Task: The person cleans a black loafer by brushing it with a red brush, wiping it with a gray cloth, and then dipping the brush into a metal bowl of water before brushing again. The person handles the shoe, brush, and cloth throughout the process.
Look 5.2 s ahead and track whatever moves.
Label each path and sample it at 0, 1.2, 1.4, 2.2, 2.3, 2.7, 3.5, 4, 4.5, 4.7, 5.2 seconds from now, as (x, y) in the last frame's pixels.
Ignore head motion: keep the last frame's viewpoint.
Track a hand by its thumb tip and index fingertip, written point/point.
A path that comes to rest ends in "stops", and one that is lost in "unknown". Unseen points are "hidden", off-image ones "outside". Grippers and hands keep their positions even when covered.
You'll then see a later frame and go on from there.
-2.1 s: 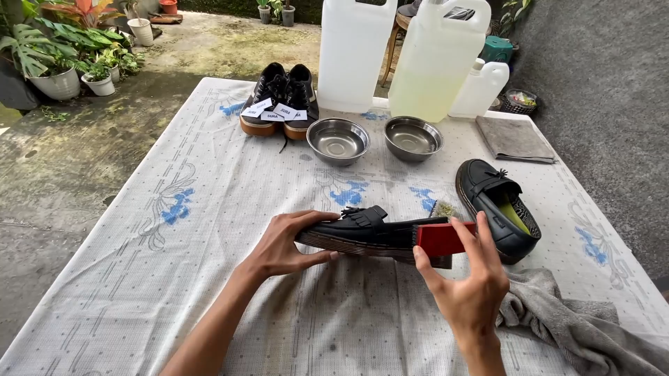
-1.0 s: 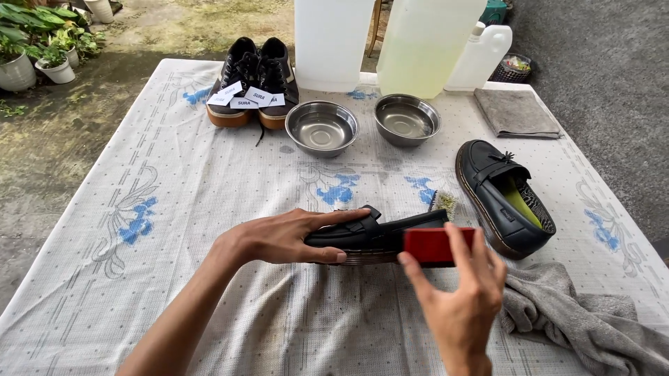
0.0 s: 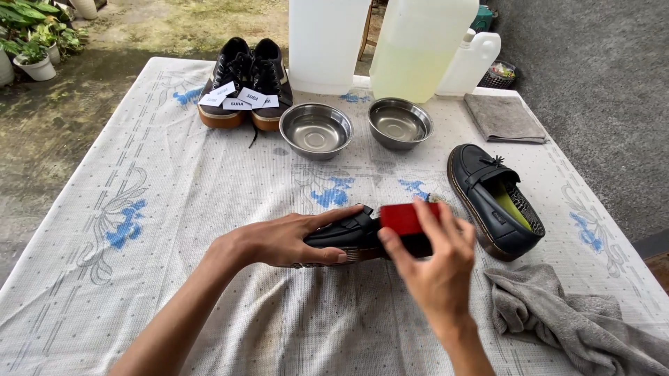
red shoe brush: (410, 218) (387, 230) (437, 218) (411, 220) (447, 211) (425, 214) (438, 203) (414, 217) (393, 225) (442, 206) (434, 222)
left hand: (345, 256)/(360, 207) (351, 252)/(355, 201) (350, 254)/(355, 201) (357, 273)/(349, 207) (357, 276)/(350, 205) (352, 278)/(349, 209) (353, 282)/(351, 207) (354, 281)/(353, 207) (349, 274)/(360, 205) (352, 276)/(350, 205) (350, 267)/(345, 203)
right hand: (383, 237)/(418, 198) (358, 250)/(395, 209) (404, 230)/(445, 201) (383, 238)/(415, 201) (426, 218)/(452, 196) (402, 232)/(431, 199) (422, 212)/(441, 193) (396, 233)/(416, 204) (379, 245)/(396, 204) (421, 213)/(443, 198) (415, 238)/(433, 204)

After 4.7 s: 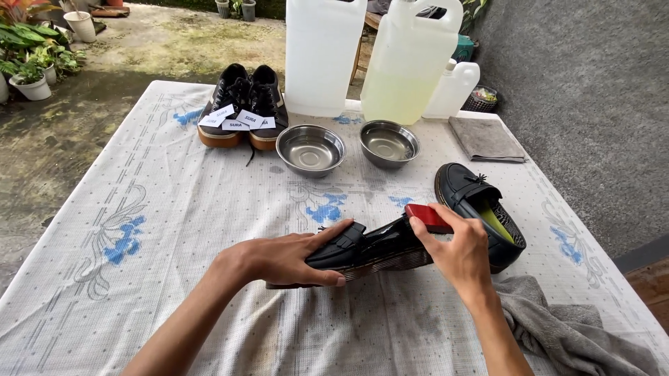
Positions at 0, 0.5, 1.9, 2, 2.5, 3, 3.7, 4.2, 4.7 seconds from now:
black tassel loafer: (355, 252) (350, 250) (371, 266) (365, 266) (359, 259) (356, 251) (348, 262) (349, 256) (350, 255)
red shoe brush: (430, 218) (423, 233) (460, 237) (444, 251) (449, 248) (408, 236) (377, 251) (385, 257) (348, 280)
left hand: (347, 283)/(344, 218) (344, 275)/(339, 216) (335, 297)/(350, 231) (335, 292)/(350, 230) (339, 285)/(349, 225) (344, 295)/(346, 220) (339, 322)/(347, 222) (336, 259)/(363, 225) (335, 264)/(365, 233)
right hand: (410, 225)/(430, 211) (405, 249)/(422, 216) (465, 257)/(466, 218) (437, 274)/(449, 228) (432, 265)/(454, 230) (383, 250)/(421, 219) (354, 272)/(390, 228) (362, 279)/(391, 239) (318, 307)/(358, 254)

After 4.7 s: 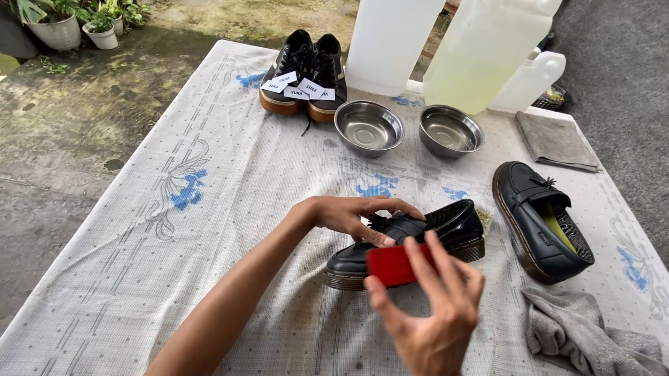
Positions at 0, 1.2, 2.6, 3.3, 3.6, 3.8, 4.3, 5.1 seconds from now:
red shoe brush: (400, 264) (396, 266) (415, 273) (422, 273) (380, 282) (443, 261) (458, 244) (448, 242)
right hand: (367, 284)/(413, 240) (351, 274)/(400, 243) (370, 276)/(416, 253) (385, 289)/(435, 254) (340, 305)/(385, 259) (415, 277)/(456, 244) (435, 265)/(470, 225) (425, 269)/(450, 221)

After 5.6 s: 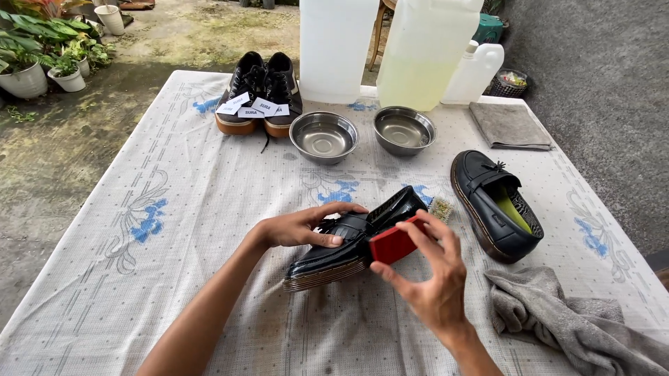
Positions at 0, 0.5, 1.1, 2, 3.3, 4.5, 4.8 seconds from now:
red shoe brush: (397, 241) (425, 214) (404, 214) (411, 213) (368, 274) (399, 255) (433, 214)
left hand: (340, 243)/(365, 212) (344, 238)/(364, 206) (342, 237)/(363, 205) (345, 251)/(361, 222) (345, 255)/(369, 221) (342, 253)/(376, 222) (343, 245)/(368, 208)
right hand: (374, 267)/(401, 226) (400, 231)/(431, 203) (385, 238)/(408, 203) (390, 234)/(408, 198) (327, 309)/(353, 253) (365, 280)/(393, 239) (408, 231)/(432, 199)

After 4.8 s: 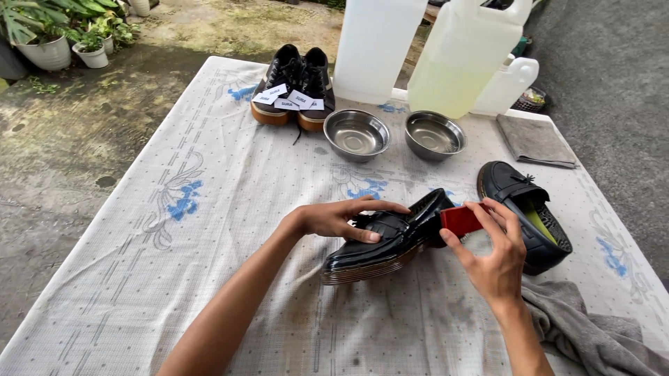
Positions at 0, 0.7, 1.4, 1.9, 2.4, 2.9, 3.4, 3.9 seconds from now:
red shoe brush: (463, 219) (451, 206) (448, 189) (423, 207) (449, 214) (476, 269) (464, 303) (463, 305)
large gray cloth: (585, 333) (585, 333) (585, 333) (585, 333) (585, 333) (585, 333) (585, 333) (600, 356)
left hand: (383, 239)/(405, 206) (381, 235)/(402, 204) (382, 241)/(401, 202) (385, 244)/(398, 211) (375, 232)/(386, 204) (371, 232)/(386, 206) (375, 231)/(395, 203) (376, 236)/(396, 207)
right hand: (441, 233)/(468, 203) (443, 221)/(456, 196) (442, 195)/(449, 178) (422, 219)/(421, 195) (439, 235)/(453, 202) (478, 287)/(482, 247) (455, 331)/(476, 297) (569, 350)/(572, 307)

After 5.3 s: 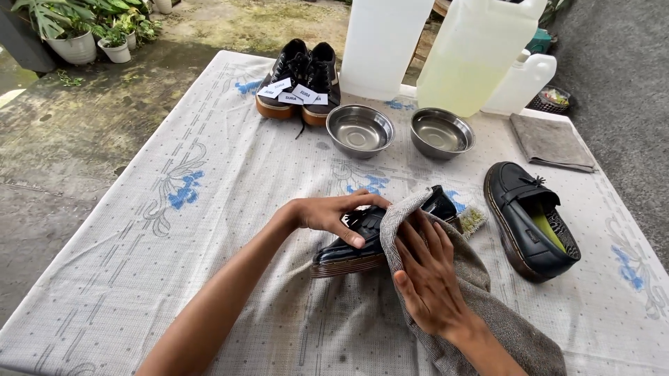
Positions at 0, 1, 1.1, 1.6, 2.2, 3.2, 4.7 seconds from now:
black tassel loafer: (382, 232) (387, 236) (388, 237) (384, 235) (379, 233) (368, 245) (374, 240)
large gray cloth: (465, 287) (457, 301) (463, 302) (456, 306) (431, 287) (430, 277) (413, 310)
left hand: (363, 245)/(391, 209) (428, 212)/(451, 197) (444, 217)/(465, 195) (429, 206)/(444, 184) (425, 213)/(441, 191) (413, 203)/(424, 179) (419, 214)/(430, 187)
right hand: (397, 274)/(388, 224) (368, 294)/(358, 274) (371, 292)/(364, 275) (368, 324)/(343, 290) (355, 327)/(330, 277) (365, 282)/(349, 246) (302, 340)/(299, 314)

